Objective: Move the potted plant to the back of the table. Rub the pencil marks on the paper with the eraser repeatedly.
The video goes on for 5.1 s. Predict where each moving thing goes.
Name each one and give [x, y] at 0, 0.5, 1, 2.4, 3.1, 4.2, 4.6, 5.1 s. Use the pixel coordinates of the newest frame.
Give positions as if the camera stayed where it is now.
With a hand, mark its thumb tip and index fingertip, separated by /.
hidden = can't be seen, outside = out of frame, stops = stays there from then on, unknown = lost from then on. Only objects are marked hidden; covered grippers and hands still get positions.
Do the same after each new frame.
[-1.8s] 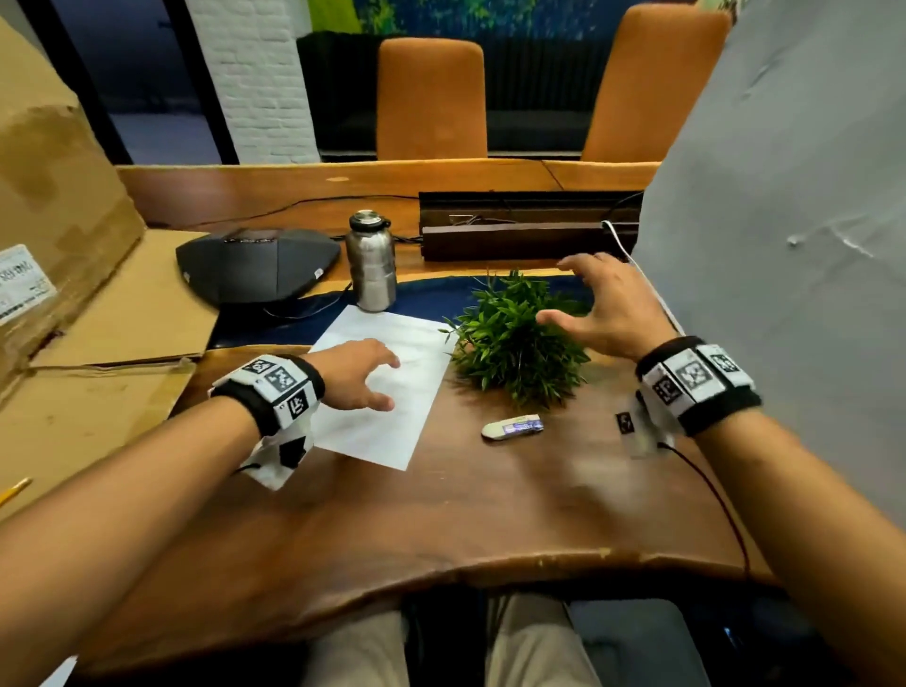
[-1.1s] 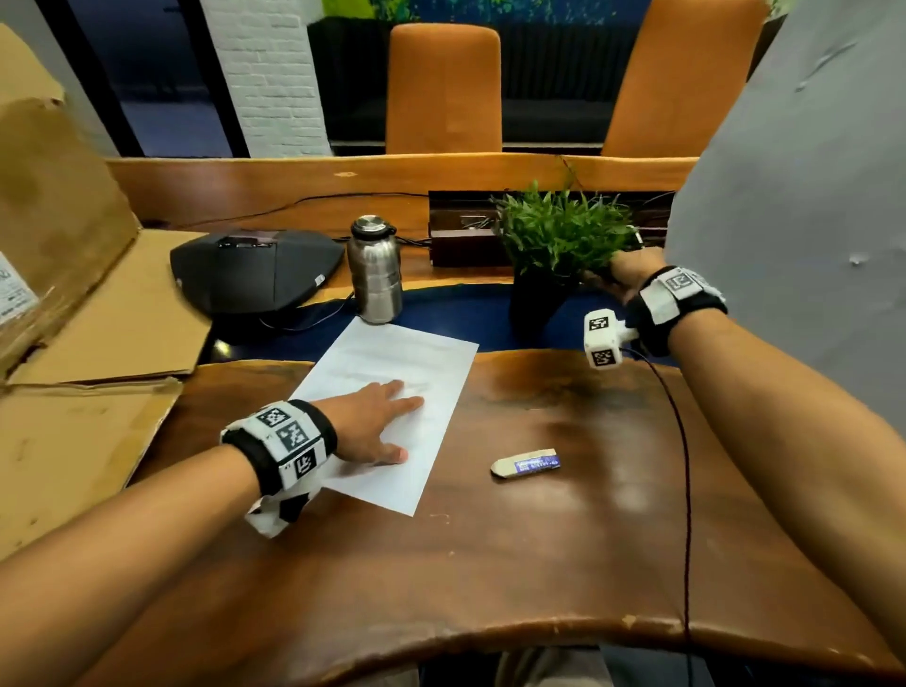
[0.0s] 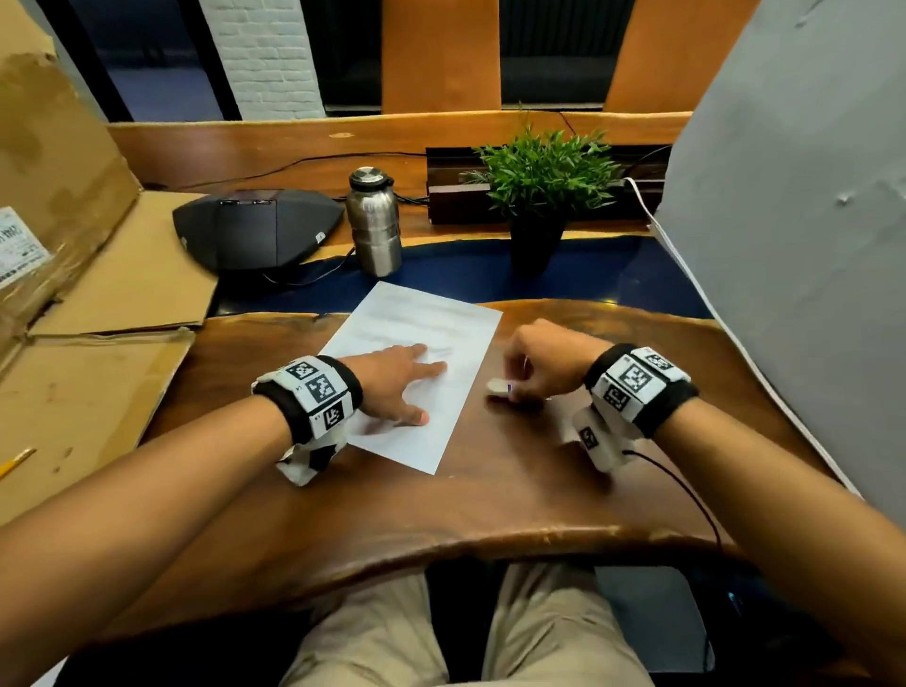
white eraser with blue sleeve: [501, 387] [472, 394] [460, 381] [459, 388] [464, 366] [460, 371] [450, 382] [447, 397]
white paper sheet with pencil marks: [408, 371] [395, 384] stops
left hand: [429, 415]/[444, 361] [431, 420]/[441, 361] [422, 444]/[453, 356] stops
right hand: [510, 397]/[516, 385] [468, 398]/[462, 392] [453, 382]/[460, 378] [452, 385]/[460, 384] [457, 368]/[467, 369] [453, 376]/[461, 375] [446, 382]/[452, 379] [443, 394]/[448, 390]

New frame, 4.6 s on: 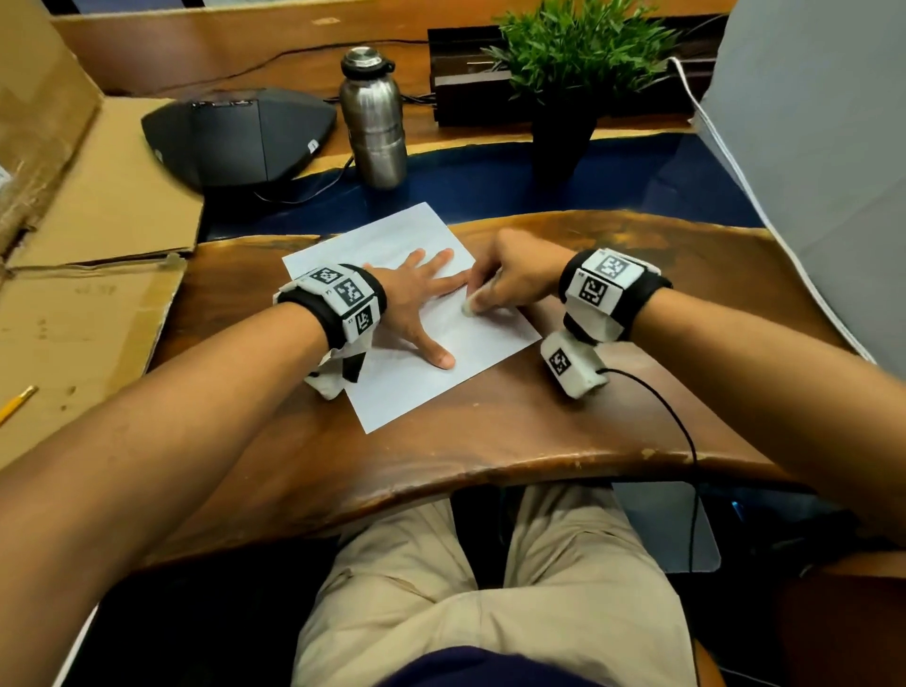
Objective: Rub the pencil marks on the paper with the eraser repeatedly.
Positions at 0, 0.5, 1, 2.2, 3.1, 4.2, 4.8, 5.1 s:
white eraser with blue sleeve: [470, 306] [467, 322] [463, 325] [466, 301] [460, 310] [447, 322] [455, 316] [474, 288]
left hand: [447, 368]/[470, 271] [449, 369]/[468, 275] [450, 370]/[469, 276] [454, 371]/[470, 279] [457, 370]/[470, 279] [456, 371]/[466, 279] [456, 372]/[470, 277] [418, 381]/[464, 277]
right hand: [467, 306]/[473, 302] [464, 318]/[469, 314] [459, 325]/[465, 322] [461, 306]/[471, 301] [455, 315]/[462, 310] [444, 319]/[452, 317] [450, 319]/[460, 316] [469, 290]/[480, 286]

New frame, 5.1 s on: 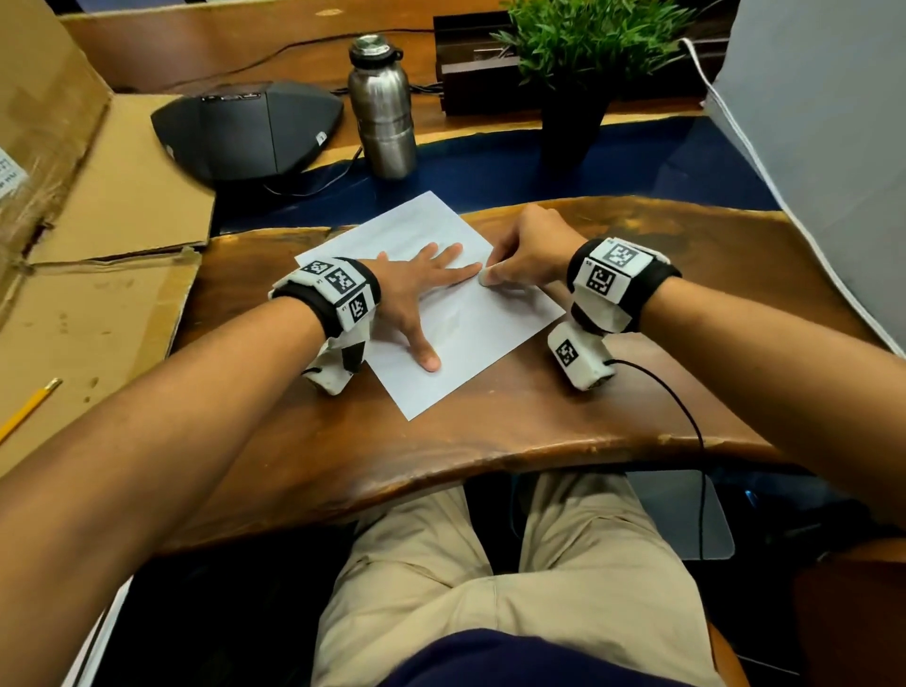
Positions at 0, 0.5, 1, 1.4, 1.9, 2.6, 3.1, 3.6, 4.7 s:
white eraser with blue sleeve: [486, 276] [464, 306] [470, 299] [476, 293] [464, 315] [490, 282] [485, 303] [472, 334] [490, 296]
left hand: [431, 370]/[475, 265] [433, 368]/[474, 267] [456, 369]/[473, 262] [464, 366]/[476, 259] [464, 368]/[476, 259] [468, 368]/[487, 265] [468, 371]/[487, 266] stops
right hand: [480, 278]/[491, 274] [464, 307]/[472, 305] [473, 300]/[479, 297] [471, 298]/[481, 292] [466, 315]/[474, 310] [486, 286]/[497, 280] [483, 309]/[492, 300] [472, 335]/[478, 330] [485, 299]/[496, 294]

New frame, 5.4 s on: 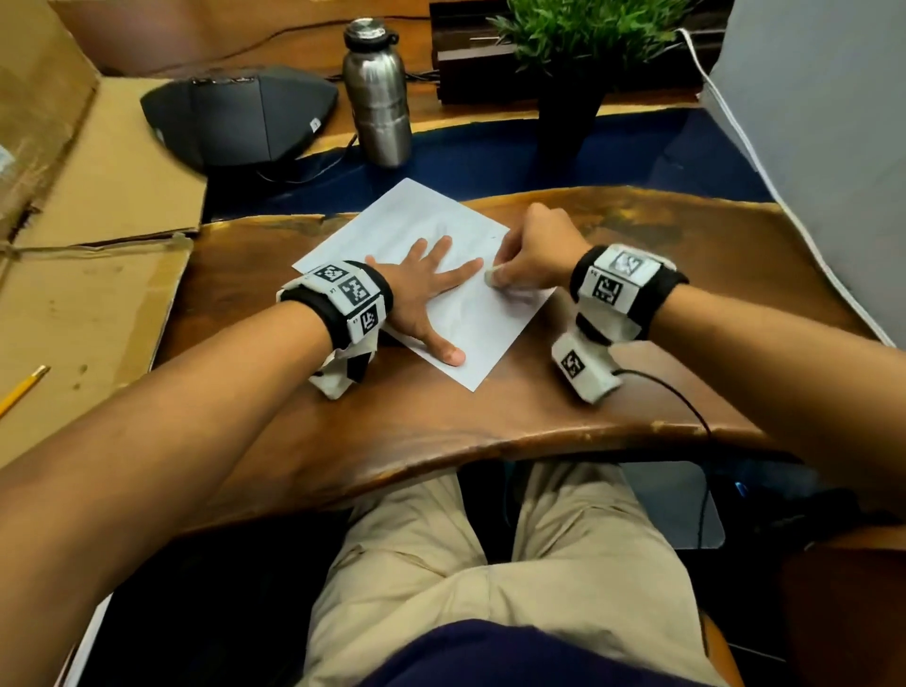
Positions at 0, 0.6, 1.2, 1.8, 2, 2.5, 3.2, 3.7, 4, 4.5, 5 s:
white eraser with blue sleeve: [493, 276] [480, 283] [479, 276] [473, 276] [471, 285] [452, 325] [530, 258] [529, 258] [529, 257] [489, 280] [493, 255]
left hand: [461, 365]/[477, 262] [462, 365]/[479, 263] [460, 368]/[476, 261] [462, 366]/[475, 257] [462, 367]/[476, 257] [458, 370]/[474, 262] [485, 360]/[501, 279] [506, 392]/[538, 338] [480, 328]/[493, 256] [474, 346]/[480, 242] [474, 346]/[481, 243]
right hand: [488, 280]/[496, 276] [479, 285]/[487, 280] [475, 282]/[485, 277] [468, 284]/[479, 279] [466, 292]/[474, 285] [457, 328]/[465, 326] [524, 258]/[537, 260] [524, 258]/[535, 260] [522, 259]/[535, 260] [486, 281]/[494, 274] [489, 262]/[495, 252]

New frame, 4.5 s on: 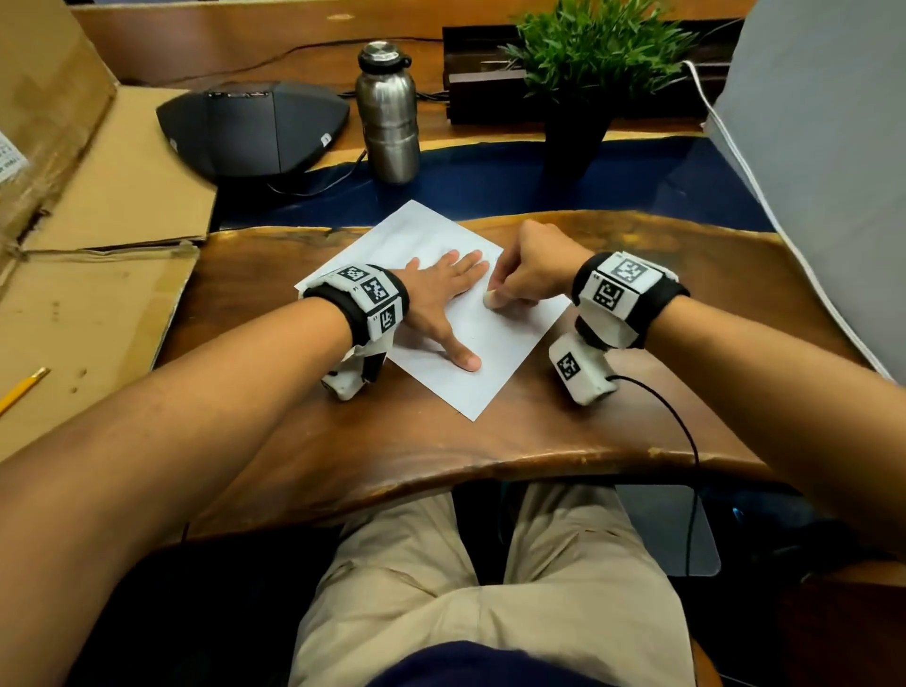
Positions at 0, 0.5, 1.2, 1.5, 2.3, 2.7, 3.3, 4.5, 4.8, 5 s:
white eraser with blue sleeve: [491, 299] [496, 275] [504, 292] [496, 296] [484, 297] [487, 295] [462, 359] [514, 309] [511, 311] [515, 346]
white paper sheet with pencil marks: [439, 302] [440, 301] [443, 296] [449, 293] stops
left hand: [473, 365]/[484, 261] [474, 365]/[484, 262] [477, 358]/[484, 265] [466, 377]/[486, 284] [472, 380]/[483, 280] [474, 384]/[483, 281] [471, 386]/[483, 284] [484, 324]/[487, 273] [487, 323]/[504, 276] [487, 322]/[505, 276]
right hand: [489, 300]/[496, 294] [492, 282]/[498, 272] [501, 295]/[510, 287] [496, 297]/[503, 294] [475, 302]/[492, 291] [479, 304]/[492, 297] [467, 354]/[469, 351] [509, 311]/[512, 309] [506, 310]/[510, 306] [511, 347]/[513, 340]

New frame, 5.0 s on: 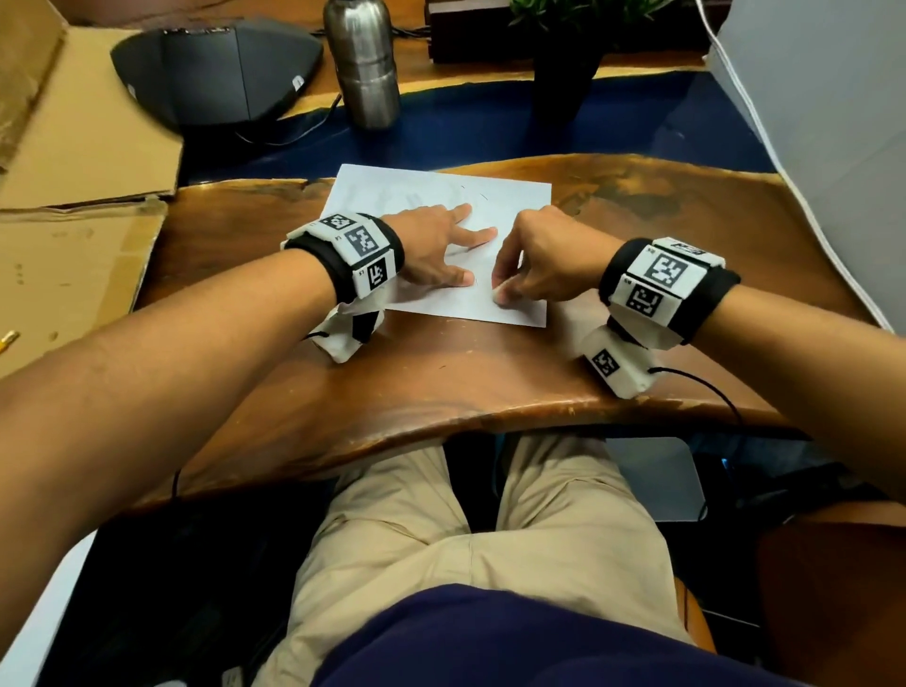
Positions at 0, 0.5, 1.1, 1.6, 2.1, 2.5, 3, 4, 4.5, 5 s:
white eraser with blue sleeve: [501, 297] [491, 298] [496, 299] [514, 246] [512, 247] [512, 246] [531, 246] [476, 274] [478, 275] [472, 294]
left hand: [473, 274]/[492, 225] [471, 275]/[489, 228] [471, 277]/[489, 229] [490, 328]/[468, 256] [546, 372]/[517, 284] [537, 355]/[511, 272] [431, 306]/[437, 227] [447, 307]/[468, 227] stops
right hand: [497, 298]/[499, 291] [488, 298]/[491, 287] [492, 302]/[495, 291] [512, 249]/[519, 241] [510, 250]/[516, 241] [511, 249]/[516, 241] [525, 248]/[532, 242] [472, 277]/[477, 271] [477, 278]/[481, 273] [471, 294]/[476, 289]

